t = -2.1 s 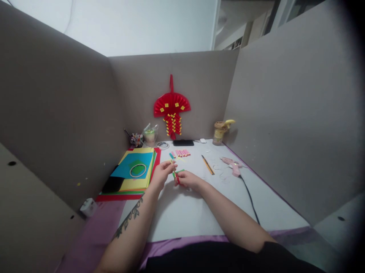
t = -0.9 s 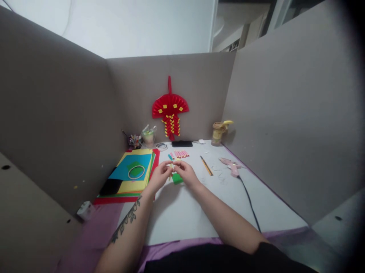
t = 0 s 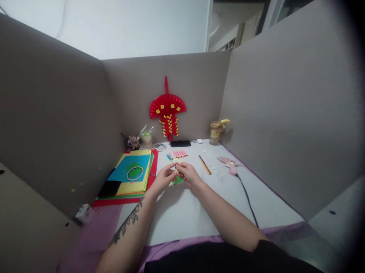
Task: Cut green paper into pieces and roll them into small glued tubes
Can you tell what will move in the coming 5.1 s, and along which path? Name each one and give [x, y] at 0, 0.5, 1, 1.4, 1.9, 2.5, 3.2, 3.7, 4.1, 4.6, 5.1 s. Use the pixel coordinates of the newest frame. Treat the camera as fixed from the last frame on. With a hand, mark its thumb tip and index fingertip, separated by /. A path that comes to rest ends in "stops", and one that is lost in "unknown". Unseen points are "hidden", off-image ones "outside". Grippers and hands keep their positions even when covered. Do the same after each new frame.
thin yellow paper strip: [174, 170] [168, 174] [169, 174] [170, 173] [175, 168] [177, 167] [177, 172] [184, 174] [186, 174] [182, 173] [178, 176]
left hand: [178, 173]/[178, 164] [170, 166]/[166, 159] [170, 166]/[167, 159] [171, 167]/[168, 160] [176, 173]/[176, 164] [173, 172]/[174, 166] [175, 175]/[177, 175] [173, 176]/[177, 176] [168, 180]/[174, 181] [172, 180]/[174, 182] [175, 175]/[177, 177]
right hand: [175, 165]/[179, 170] [204, 152]/[203, 154] [218, 155]/[215, 152] [221, 146]/[217, 153] [177, 171]/[176, 168] [181, 170]/[183, 165] [179, 171]/[179, 170] [182, 167]/[184, 169] [186, 164]/[187, 167] [182, 166]/[185, 167] [181, 171]/[183, 168]

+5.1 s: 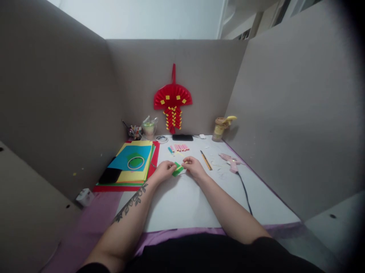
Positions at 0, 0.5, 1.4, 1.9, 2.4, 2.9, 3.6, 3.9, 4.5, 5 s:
left hand: [175, 167]/[176, 170] [172, 168]/[173, 170] [172, 173]/[175, 173] stops
right hand: [182, 164]/[184, 161] [180, 165]/[182, 165] [177, 172]/[178, 169] stops

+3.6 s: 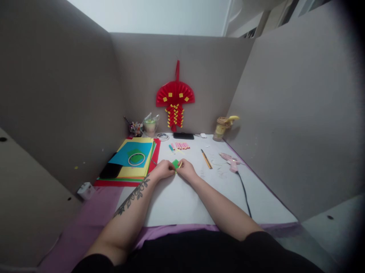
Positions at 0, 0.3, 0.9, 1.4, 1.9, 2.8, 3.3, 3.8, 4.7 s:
right hand: [178, 170]/[179, 166] [178, 170]/[179, 166] [179, 170]/[179, 167] [179, 170]/[179, 167] [179, 170]/[179, 167] [181, 167]/[181, 165] [183, 166]/[182, 165] stops

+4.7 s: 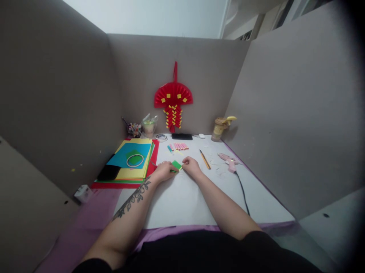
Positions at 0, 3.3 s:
left hand: [174, 173]/[179, 172] [143, 163]/[142, 159]

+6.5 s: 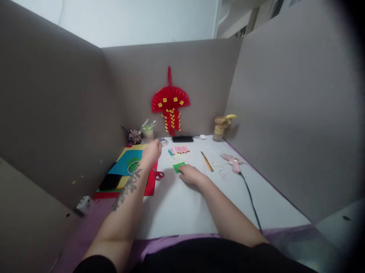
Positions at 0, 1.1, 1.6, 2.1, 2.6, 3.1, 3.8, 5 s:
red-handled scissors: [159, 175] [159, 176] [163, 187] [165, 185] [174, 167] [169, 174] [168, 174] [178, 159]
thin yellow paper strip: hidden [161, 154] [156, 155] [156, 155] [156, 153] [158, 156] [162, 159] [166, 160]
left hand: [162, 148]/[163, 150] [162, 161]/[162, 162] [161, 160]/[160, 162] [162, 161]/[161, 162] [159, 158]/[158, 156] [163, 160]/[159, 158] [164, 162]/[160, 160] [164, 163]/[164, 160]
right hand: [181, 175]/[179, 173] [163, 180]/[162, 177] [162, 182]/[165, 180] [168, 187]/[169, 187] [174, 172]/[176, 174] [169, 180]/[170, 180] [168, 179]/[168, 181] [175, 162]/[172, 160]

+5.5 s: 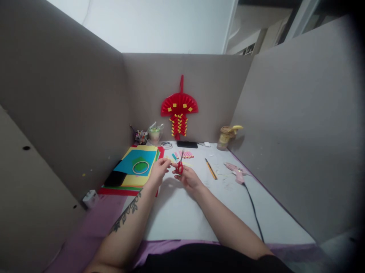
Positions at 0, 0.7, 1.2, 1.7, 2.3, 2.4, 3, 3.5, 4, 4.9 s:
red-handled scissors: [180, 165] [183, 164] [174, 172] [163, 184] [163, 184] [163, 184] [163, 184] [163, 184] hidden hidden
thin yellow paper strip: [173, 164] [173, 166] [170, 165] [178, 175] [179, 167] [178, 166] [178, 168] [183, 165] [183, 167] [181, 169]
left hand: [171, 161]/[171, 164] [169, 163]/[169, 166] [169, 165]/[168, 167] [176, 172]/[175, 173] [177, 168]/[177, 169] [176, 168]/[176, 169] [176, 168]/[175, 172] [173, 166]/[171, 171] [176, 168]/[175, 172] [176, 176]/[176, 177]
right hand: [178, 168]/[173, 165] [181, 166]/[178, 166] [173, 177]/[175, 182] [178, 168]/[177, 168] [182, 166]/[181, 163] [182, 167]/[181, 166] [182, 167]/[181, 170] [187, 162]/[189, 168] [188, 163]/[187, 163] [186, 166]/[188, 168]

